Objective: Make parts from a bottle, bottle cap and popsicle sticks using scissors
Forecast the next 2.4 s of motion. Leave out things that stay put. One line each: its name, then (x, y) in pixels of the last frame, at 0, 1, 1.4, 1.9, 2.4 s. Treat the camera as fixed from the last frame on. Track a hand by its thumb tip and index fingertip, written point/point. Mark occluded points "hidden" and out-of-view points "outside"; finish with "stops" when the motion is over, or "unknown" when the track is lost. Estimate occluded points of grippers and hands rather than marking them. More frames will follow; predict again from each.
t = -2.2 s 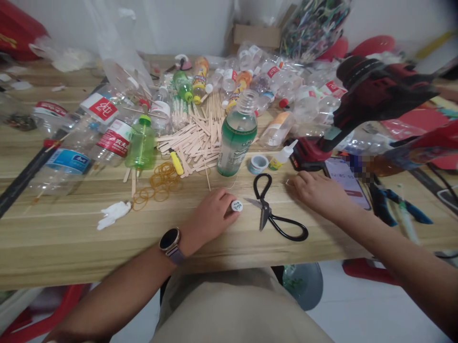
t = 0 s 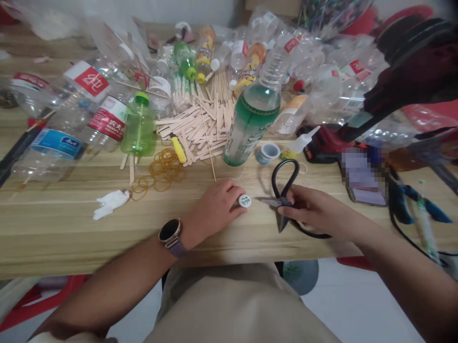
black-handled scissors: (286, 203) (260, 194) (259, 195) (253, 199) (258, 194)
right hand: (275, 207)/(290, 206) (280, 195)/(278, 200) (279, 193)/(274, 199) (276, 196)/(270, 202) (276, 201)/(275, 208)

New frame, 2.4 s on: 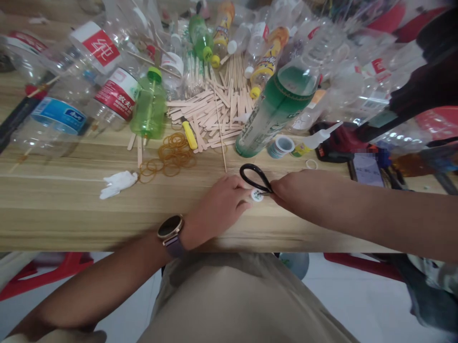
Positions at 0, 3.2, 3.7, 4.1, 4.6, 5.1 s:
black-handled scissors: (268, 187) (260, 191) (263, 190) (258, 190) (279, 183) (271, 177)
white bottle cap: (257, 195) (257, 193) (255, 193) (249, 191) (241, 182) (246, 173)
left hand: (250, 201)/(254, 197) (254, 227)/(253, 226) (264, 231)/(263, 224) (271, 233)/(263, 231) (255, 184)/(249, 183) (241, 160)/(244, 179)
right hand: (286, 195)/(285, 202) (272, 193)/(280, 203) (267, 198)/(277, 201) (266, 201)/(276, 205) (270, 191)/(280, 212) (258, 180)/(262, 202)

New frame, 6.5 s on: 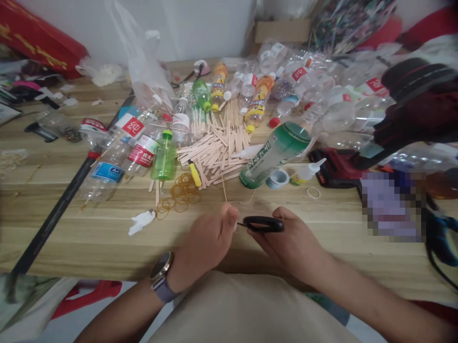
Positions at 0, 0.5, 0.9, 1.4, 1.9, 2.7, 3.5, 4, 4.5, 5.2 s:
black-handled scissors: (259, 224) (317, 241) (313, 224) (314, 248) (312, 245) (285, 212) (277, 203) (283, 205) (297, 250) (284, 225)
white bottle cap: (259, 221) (274, 227) (278, 213) (270, 231) (268, 214) (256, 206) (260, 210) (263, 214) (256, 221) (256, 220)
clear bottle with green label: (278, 152) (287, 160) (271, 165) stops
left hand: (228, 203)/(231, 218) (269, 170)/(266, 153) (272, 176)/(267, 176) (298, 243)/(280, 222) (273, 216)/(272, 216) (258, 205)/(262, 211) (253, 195)/(255, 207) (295, 241)/(263, 190) (265, 215)/(249, 234) (259, 220)/(253, 229)
right hand: (255, 225)/(260, 239) (296, 239)/(293, 251) (294, 223)/(284, 235) (282, 230)/(272, 228) (281, 224)/(275, 228) (269, 218)/(272, 234) (261, 210)/(268, 223) (270, 218)/(268, 238) (283, 225)/(272, 221) (267, 230)/(272, 252)

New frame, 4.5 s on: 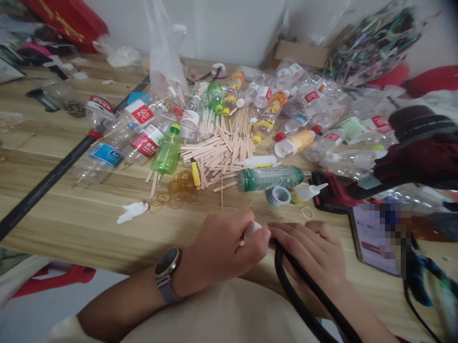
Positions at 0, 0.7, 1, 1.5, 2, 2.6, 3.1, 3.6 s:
black-handled scissors: (290, 267) (279, 240) (274, 227) (269, 235) (264, 241) (249, 230) (262, 226) (274, 233)
white bottle cap: (253, 231) (254, 230) (251, 228) (248, 225) (246, 223) (237, 211) (241, 219) (250, 216)
left hand: (263, 227)/(244, 243) (258, 231)/(248, 238) (246, 209)/(241, 232) (249, 216)/(241, 231) (248, 222)/(239, 232) (236, 203)/(234, 222) (236, 210)/(235, 229) (259, 227)/(255, 209)
right hand: (279, 239)/(268, 234) (262, 242)/(262, 264) (264, 231)/(264, 244) (254, 231)/(258, 252) (248, 232)/(254, 254) (257, 219)/(255, 231) (251, 228)/(255, 245) (258, 226)/(262, 243)

